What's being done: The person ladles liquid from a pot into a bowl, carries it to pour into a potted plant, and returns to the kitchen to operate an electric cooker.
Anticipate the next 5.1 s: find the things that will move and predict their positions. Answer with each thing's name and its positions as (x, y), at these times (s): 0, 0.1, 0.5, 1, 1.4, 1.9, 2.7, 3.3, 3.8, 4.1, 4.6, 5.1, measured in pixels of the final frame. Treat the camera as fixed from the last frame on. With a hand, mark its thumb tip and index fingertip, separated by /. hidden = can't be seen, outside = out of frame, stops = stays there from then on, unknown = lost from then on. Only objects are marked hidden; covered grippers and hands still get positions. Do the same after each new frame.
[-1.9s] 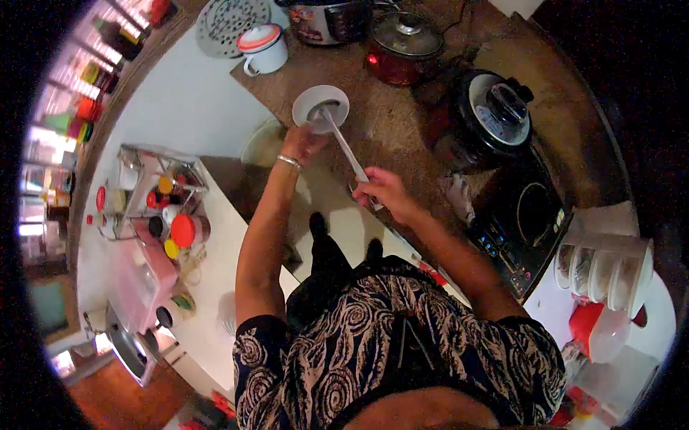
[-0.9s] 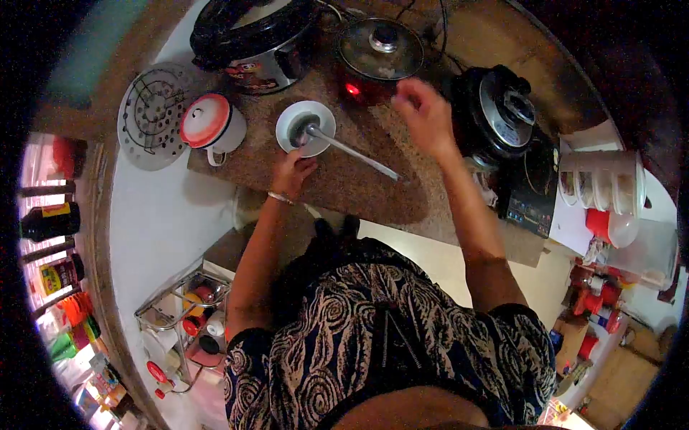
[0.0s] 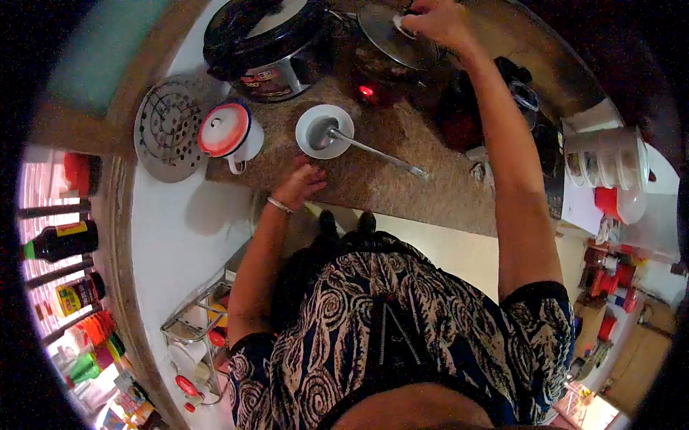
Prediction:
small white bowl: (324, 131) (324, 131) (324, 131) (324, 131) (324, 131) (343, 86) (360, 88) (357, 78) (363, 74) stops
long metal ladle: (366, 148) (366, 148) (366, 148) (366, 148) (366, 148) (388, 103) (409, 75) (483, 19) (481, 11) (479, 10) (472, 12) (469, 13)
glass pot lid with black knob: (398, 34) (432, 36) (478, 133) (451, 152) (457, 146) (454, 153) stops
left hand: (312, 167)/(310, 160) (327, 156)/(325, 150) (333, 114)/(331, 112) (327, 112)/(328, 105) (330, 102)/(338, 99) (334, 108)/(338, 95) (345, 105)/(348, 96) (342, 92)/(342, 83) (346, 88)/(346, 79) (347, 88)/(348, 76) unknown
right hand: (406, 18)/outside (448, 23)/outside (501, 116)/(497, 94) (466, 148)/(462, 125) (468, 140)/(467, 117) (429, 133)/(429, 112) (429, 79)/(427, 73) (522, 27)/(516, 25) (509, 15)/(504, 14) (506, 14)/(502, 13) (500, 19)/(494, 14) (498, 18)/(494, 17)

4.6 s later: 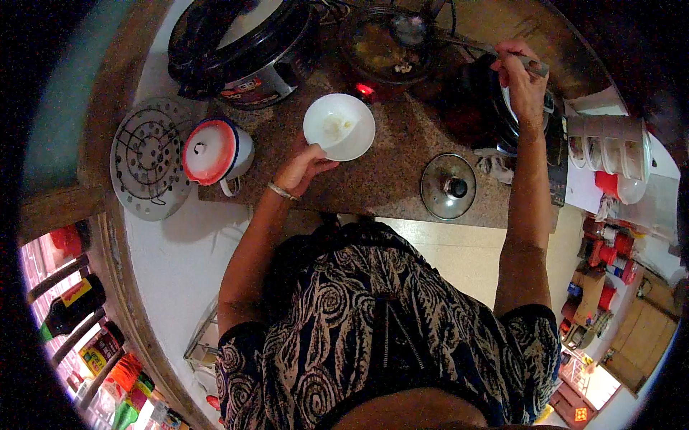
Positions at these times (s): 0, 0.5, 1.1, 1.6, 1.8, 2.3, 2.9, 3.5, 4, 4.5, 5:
small white bowl: (340, 127) (341, 128) (342, 131) (340, 130) (340, 130) (338, 126) (313, 134) (286, 170) (313, 147) (335, 114) (337, 115)
long metal ladle: (468, 44) (464, 46) (460, 51) (443, 57) (438, 58) (433, 60) (399, 88) (325, 186) (379, 133) (462, 50) (450, 43)
right hand: (504, 55)/(497, 47) (503, 55)/(497, 52) (501, 60)/(494, 57) (485, 64)/(477, 58) (480, 67)/(472, 60) (475, 64)/(466, 57) (460, 89)/(452, 83) (361, 215)/(354, 208) (432, 144)/(425, 138) (495, 61)/(492, 58) (477, 48)/(475, 45)

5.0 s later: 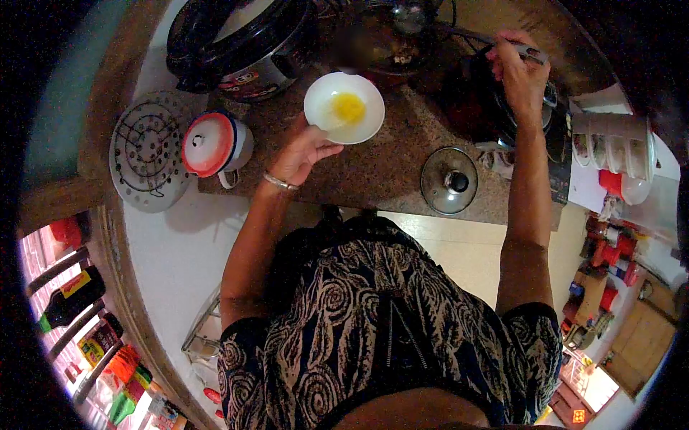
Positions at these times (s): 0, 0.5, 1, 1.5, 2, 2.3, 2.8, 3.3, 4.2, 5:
small white bowl: (344, 107) (344, 113) (338, 116) (334, 117) (331, 118) (332, 119) (334, 120) (333, 121) stops
long metal ladle: (470, 33) (462, 34) (449, 36) (442, 37) (440, 37) (440, 38) (438, 45) (434, 47) (429, 49) (409, 64)
left hand: (319, 130)/(323, 111) (319, 132)/(327, 117) (314, 138)/(317, 118) (312, 139)/(315, 119) (310, 142)/(314, 119) (310, 142)/(314, 118) (313, 141)/(316, 119) (310, 140)/(322, 130) (310, 142)/(315, 122) (306, 142)/(318, 132)
right hand: (500, 41)/(497, 37) (492, 37)/(488, 31) (481, 39)/(476, 34) (475, 38)/(470, 35) (472, 39)/(469, 37) (473, 39)/(470, 37) (474, 49)/(468, 46) (474, 53)/(469, 49) (471, 55)/(464, 50) (452, 65)/(444, 60)

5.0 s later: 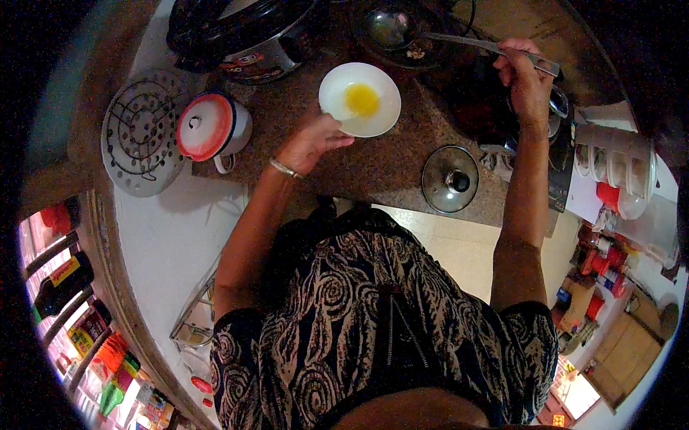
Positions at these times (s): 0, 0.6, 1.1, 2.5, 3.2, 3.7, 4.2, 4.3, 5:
small white bowl: (360, 100) (354, 94) (359, 84) (358, 81) (387, 76) (392, 84) (399, 92) (397, 94) (398, 102)
long metal ladle: (463, 41) (452, 67) (454, 102) (516, 27) (533, 22) (535, 38) (526, 50) (527, 52) (507, 59)
left hand: (331, 117)/(344, 108) (329, 113)/(334, 94) (330, 102)/(336, 84) (327, 104)/(332, 84) (364, 92)/(362, 77) (366, 100)/(365, 84) (376, 109)/(374, 91) (375, 110)/(373, 93) (376, 120)/(375, 100)
right hand: (511, 50)/(502, 44) (522, 77)/(512, 73) (503, 143)/(496, 132) (570, 35)/(557, 35) (577, 39)/(567, 33) (579, 59)/(568, 50) (564, 70)/(555, 61) (564, 74)/(555, 64) (538, 85)/(530, 74)

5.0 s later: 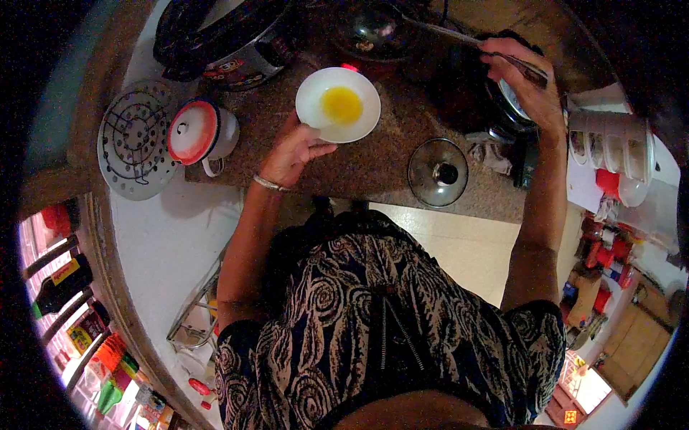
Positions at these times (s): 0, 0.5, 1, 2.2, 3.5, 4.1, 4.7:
small white bowl: (338, 104) (340, 102) (319, 93) (306, 97) (316, 90) (310, 90) (315, 99)
long metal ladle: (452, 34) (462, 23) (459, 6) (415, 22) (401, 23) (411, 10) (446, 10)
left hand: (312, 127)/(316, 105) (312, 122)/(315, 102) (288, 118)/(294, 98) (276, 121)/(286, 100) (286, 115)/(293, 95) (279, 115)/(288, 93) (284, 123)/(292, 104)
right hand: (496, 59)/(485, 48) (508, 58)/(499, 44) (515, 42)/(504, 28) (471, 63)/(455, 46) (440, 57)/(419, 36) (458, 45)/(445, 28) (497, 33)/(487, 24)

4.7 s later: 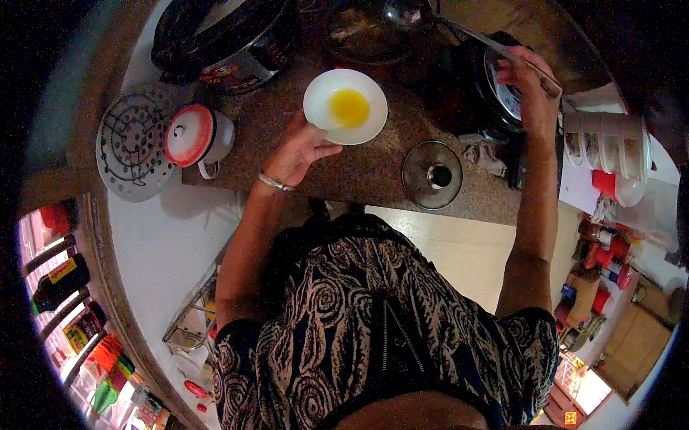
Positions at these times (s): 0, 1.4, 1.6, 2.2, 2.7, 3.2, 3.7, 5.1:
small white bowl: (346, 106) (341, 100) (340, 101) (340, 105) (340, 104) (336, 103) (334, 101) (315, 83)
long metal ladle: (475, 35) (463, 31) (462, 34) (454, 42) (449, 43) (439, 45) (433, 46) (461, 19)
left hand: (317, 127)/(321, 109) (313, 121)/(318, 104) (312, 123)/(316, 104) (313, 125)/(318, 106) (315, 128)/(318, 103) (312, 128)/(315, 102) (309, 123)/(312, 100) (284, 112)/(292, 91)
right hand: (518, 62)/(509, 52) (511, 51)/(501, 43) (508, 51)/(498, 43) (501, 58)/(491, 51) (497, 58)/(489, 51) (486, 57)/(477, 50) (478, 54)/(469, 49) (521, 42)/(509, 38)

